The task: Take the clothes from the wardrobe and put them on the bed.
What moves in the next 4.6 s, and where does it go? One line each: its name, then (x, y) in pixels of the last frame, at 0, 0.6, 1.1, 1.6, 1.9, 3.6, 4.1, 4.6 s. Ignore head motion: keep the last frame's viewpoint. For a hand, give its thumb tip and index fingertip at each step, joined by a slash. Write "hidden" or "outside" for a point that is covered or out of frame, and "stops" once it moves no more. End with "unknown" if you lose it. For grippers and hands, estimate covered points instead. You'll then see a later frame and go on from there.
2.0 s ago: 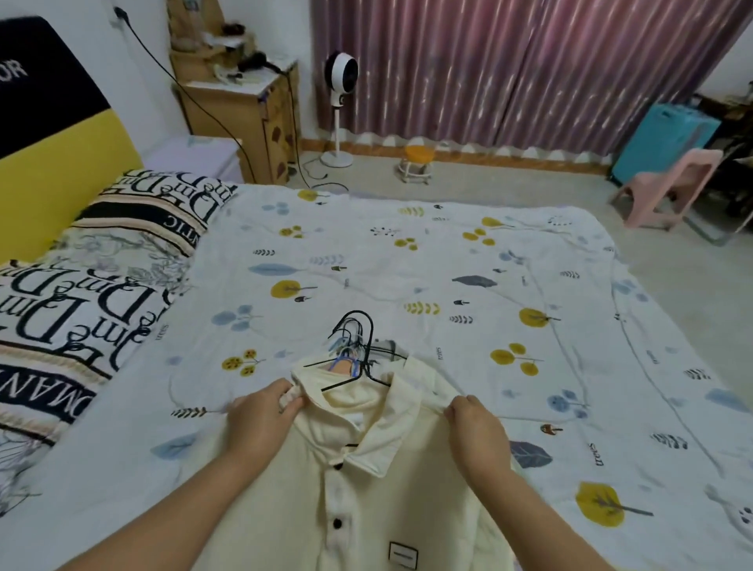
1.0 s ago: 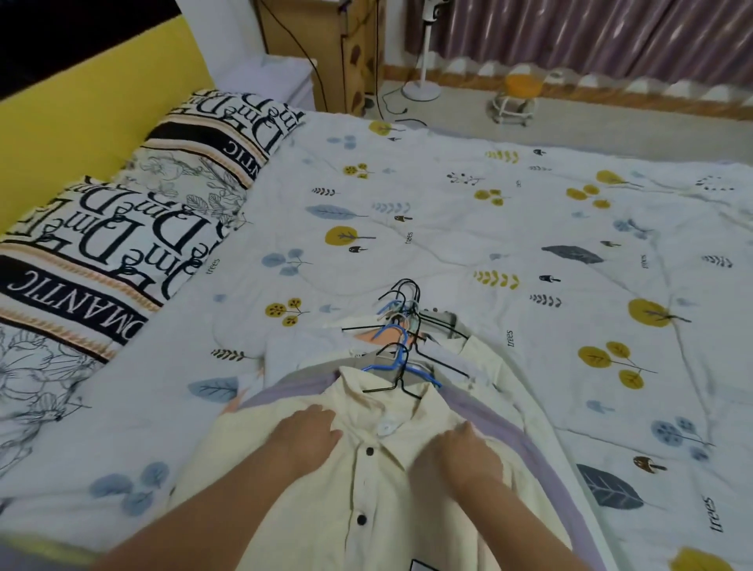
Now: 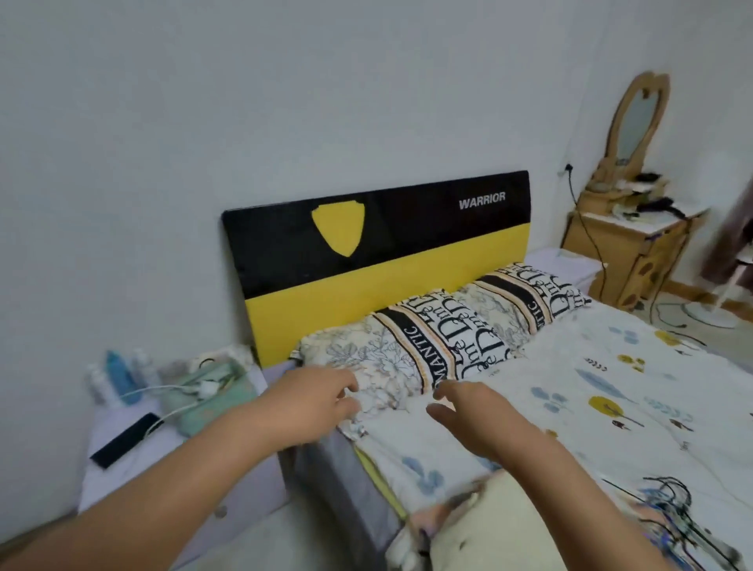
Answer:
left hand: (363, 394)/(365, 382) outside unknown
right hand: (424, 398)/(430, 388) outside unknown

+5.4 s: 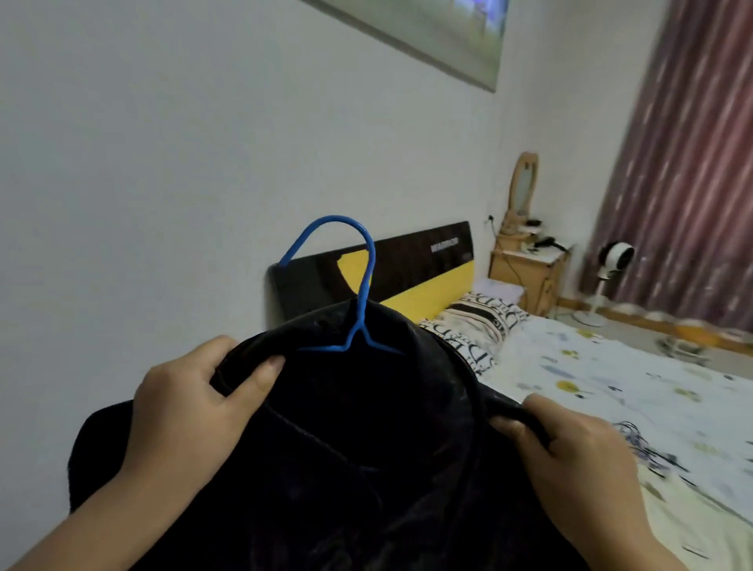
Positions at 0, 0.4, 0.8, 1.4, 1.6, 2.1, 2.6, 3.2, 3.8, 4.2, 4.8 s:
black leather jacket on blue hanger: (365, 483) (530, 514) (691, 533) (697, 506) (682, 490) (640, 490) (618, 531) (618, 531) (618, 531) (618, 531) hidden
left hand: (282, 368)/(261, 370) (515, 367)/(480, 376) (701, 390)/(648, 399) (690, 390)/(671, 396) (669, 385)/(656, 390) (641, 394)/(627, 399) (619, 442)/(602, 445) (620, 419)/(612, 421) (632, 364)/(617, 360) (590, 363)/(567, 353) (369, 461)/(337, 442)
right hand: (482, 421)/(537, 446) (712, 495)/outside outside outside outside (718, 475)/(736, 463) (680, 481)/(696, 482) (674, 439)/(680, 438) (672, 374)/(664, 374) (620, 356)/(605, 348) (410, 419)/(382, 389)

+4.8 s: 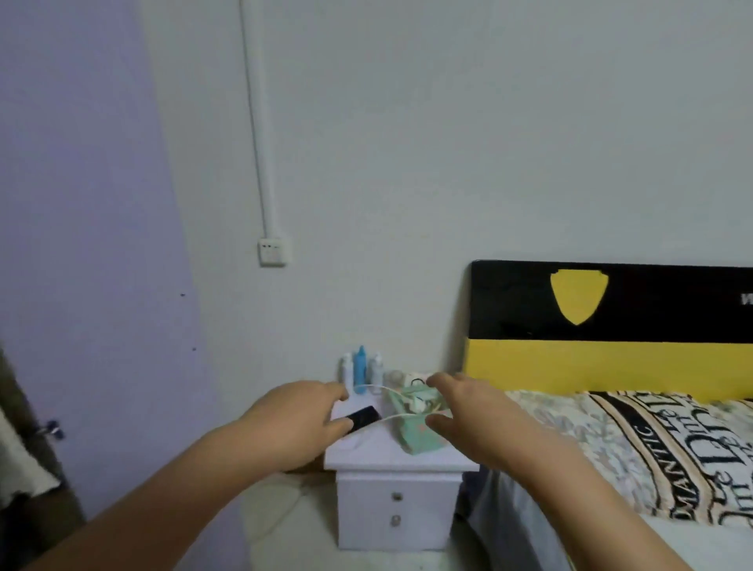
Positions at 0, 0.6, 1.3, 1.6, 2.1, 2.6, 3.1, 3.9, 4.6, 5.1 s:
green striped shirt on pink hanger: hidden outside outside outside outside outside outside (183, 404) (331, 519) outside
left hand: (356, 408)/(355, 385) (2, 389)/(1, 358) outside outside outside outside outside (37, 304)/(23, 314) (282, 356)/(268, 357) (473, 533)/(447, 535)
right hand: (420, 406)/(420, 372) (85, 370)/(85, 336) outside outside outside outside outside (205, 309)/(216, 299) (413, 513)/(392, 504) unknown

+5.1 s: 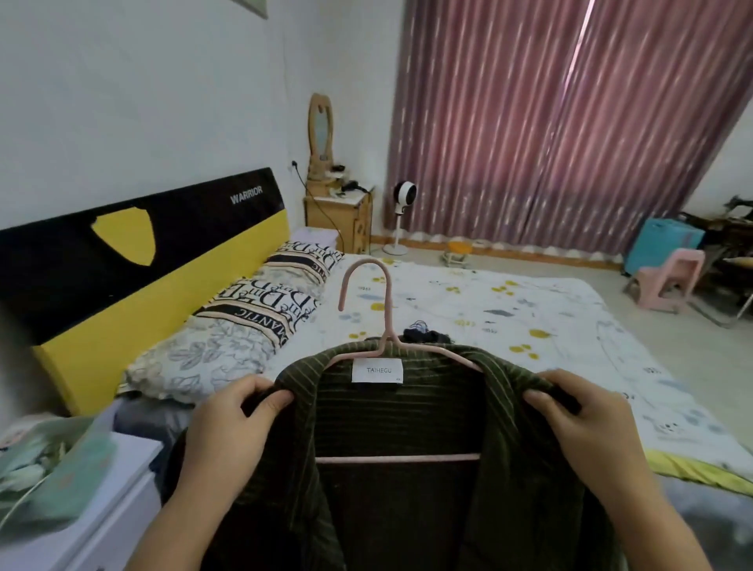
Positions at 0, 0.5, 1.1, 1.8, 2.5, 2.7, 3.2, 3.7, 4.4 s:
green striped shirt on pink hanger: (394, 489) (458, 414) (434, 338) (433, 345) (428, 373) (428, 373) (428, 373) (428, 373) hidden
left hand: (287, 387)/(285, 397) (394, 340)/(397, 342) (395, 281)/(394, 284) (406, 302)/(405, 305) (407, 347)/(399, 340) (407, 339)/(402, 338) (383, 300)/(380, 305) (274, 317)/(267, 320) outside
right hand: (519, 396)/(522, 394) (555, 357)/(562, 354) (497, 289)/(499, 290) (476, 312)/(479, 318) (453, 344)/(461, 339) (459, 343)/(460, 342) (416, 309)/(418, 313) (318, 308)/(309, 305) outside

